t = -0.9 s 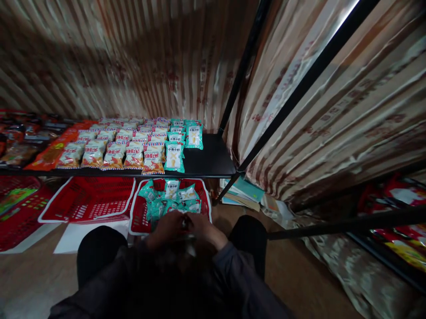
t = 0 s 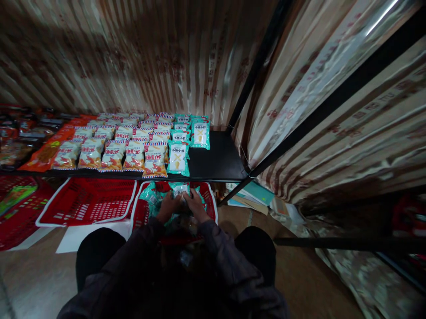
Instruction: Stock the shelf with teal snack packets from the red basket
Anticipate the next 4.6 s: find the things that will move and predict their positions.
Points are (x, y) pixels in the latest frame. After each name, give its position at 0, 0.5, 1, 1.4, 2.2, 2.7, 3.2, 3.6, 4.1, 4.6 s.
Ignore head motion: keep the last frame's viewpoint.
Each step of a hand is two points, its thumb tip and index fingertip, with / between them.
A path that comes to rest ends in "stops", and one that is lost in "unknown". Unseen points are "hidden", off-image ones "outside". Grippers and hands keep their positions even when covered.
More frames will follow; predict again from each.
teal snack packet: (180, 194) (181, 213) (179, 215) (182, 211) (183, 208) (177, 201) (179, 199) (178, 199) (183, 197) (184, 203)
left hand: (180, 194)/(178, 196) (180, 197)/(179, 196) (180, 201)/(178, 195) (182, 193)/(181, 188) (181, 198)/(182, 194) (175, 190)/(175, 188) (176, 186)/(175, 188) (175, 182)/(174, 184) (175, 187)/(171, 185) (178, 196)/(179, 188)
right hand: (184, 192)/(184, 191) (187, 198)/(187, 196) (189, 194)/(188, 195) (190, 190)/(191, 187) (191, 183)/(192, 181) (183, 205)/(181, 197) (188, 202)/(187, 195) (182, 216)/(189, 195) (185, 215)/(193, 193) (199, 220)/(188, 202)

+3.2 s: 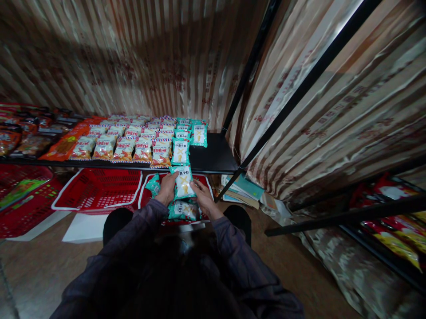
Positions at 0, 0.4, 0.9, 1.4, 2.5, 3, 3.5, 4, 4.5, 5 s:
teal snack packet: (184, 183) (183, 182) (186, 182) (188, 183) (184, 198) (188, 190) (183, 183) (183, 185) (186, 184) (188, 181)
left hand: (181, 171)/(180, 174) (180, 168)/(179, 171) (180, 173)/(176, 173) (185, 175)/(184, 171) (186, 187)/(187, 184) (186, 192)/(188, 189) (182, 188)/(182, 184) (183, 189)/(182, 186) (184, 190)/(180, 185) (186, 188)/(182, 180)
right hand: (191, 183)/(190, 180) (187, 193)/(192, 180) (189, 195)/(195, 180) (200, 199)/(192, 183) (191, 180)/(190, 182) (196, 171)/(196, 175) (195, 180)/(193, 181) (190, 196)/(191, 190) (193, 194)/(194, 191) (196, 195)/(195, 188)

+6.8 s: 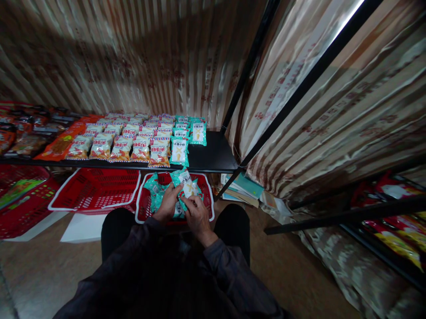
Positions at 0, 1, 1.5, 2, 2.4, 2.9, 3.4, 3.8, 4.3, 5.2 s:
teal snack packet: (187, 186) (197, 181) (212, 161) (210, 145) (204, 139) (201, 138) stops
right hand: (191, 208)/(181, 197) (204, 190)/(201, 186) (216, 171)/(216, 169) (213, 153)/(214, 152) (207, 147)/(207, 146) (205, 146)/(205, 144) (204, 148)/(207, 145) (206, 140)/(212, 138) (205, 135)/(206, 134) (204, 135)/(205, 134)

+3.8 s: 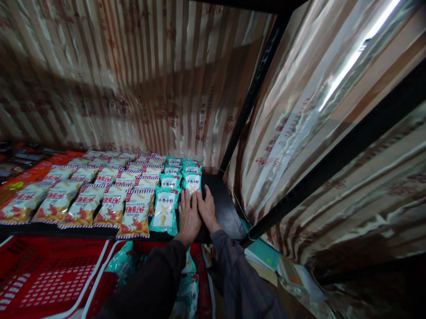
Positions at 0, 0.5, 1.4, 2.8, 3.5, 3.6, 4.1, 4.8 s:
teal snack packet: (192, 185) (190, 185) (191, 184) (185, 197) stops
teal snack packet: hidden hidden hidden (160, 302) (155, 303) (157, 301) (155, 292) (158, 307)
left hand: (193, 208)/(194, 193) (189, 208)/(190, 192) (189, 209)/(189, 191) (152, 311)/(160, 288) (144, 312)/(149, 284) (146, 305)/(148, 282) (147, 286)/(149, 281) (152, 272)/(153, 268)
right hand: (199, 191)/(206, 186) (198, 185)/(198, 181) (197, 183)/(198, 180) (164, 307)/(159, 287) outside/(161, 281) (158, 317)/(162, 279) (154, 302)/(162, 269) (171, 276)/(173, 267)

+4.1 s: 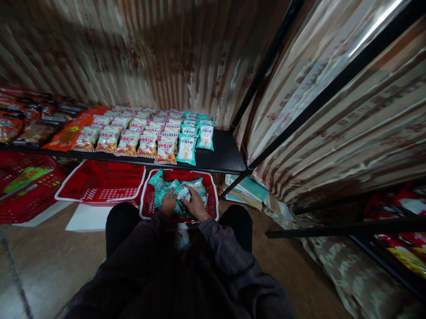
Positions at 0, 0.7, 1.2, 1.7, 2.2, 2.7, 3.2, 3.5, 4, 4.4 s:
teal snack packet: (183, 196) (189, 193) (193, 187) (195, 187) (190, 186) (193, 186) (195, 184) (190, 178) stops
left hand: (178, 193)/(178, 192) (185, 176)/(184, 178) (191, 180)/(189, 176) (194, 182)/(190, 179) (188, 178)/(185, 178) (189, 180)/(187, 177) (190, 185)/(190, 184) (186, 179)/(185, 178) (183, 175)/(182, 175) (183, 173)/(182, 173)
right hand: (183, 199)/(187, 186) (197, 179)/(197, 178) (202, 174)/(202, 174) (206, 174)/(205, 176) (203, 173)/(202, 173) (202, 173)/(204, 173) (203, 171)/(205, 173) (208, 174)/(203, 177) (196, 186)/(198, 184) (197, 187)/(201, 185)

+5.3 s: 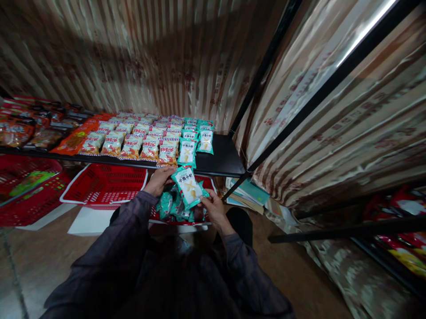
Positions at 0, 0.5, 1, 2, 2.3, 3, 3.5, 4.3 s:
teal snack packet: (189, 187) (184, 192) (189, 188) (190, 186) (191, 185) (189, 188) (186, 192) (185, 198)
right hand: (199, 196)/(202, 193) (198, 200)/(199, 194) (204, 194)/(207, 194) (199, 198)/(203, 200) (201, 198)/(204, 199) (205, 205)/(201, 205) (202, 209)/(195, 208) (201, 186)/(200, 183)

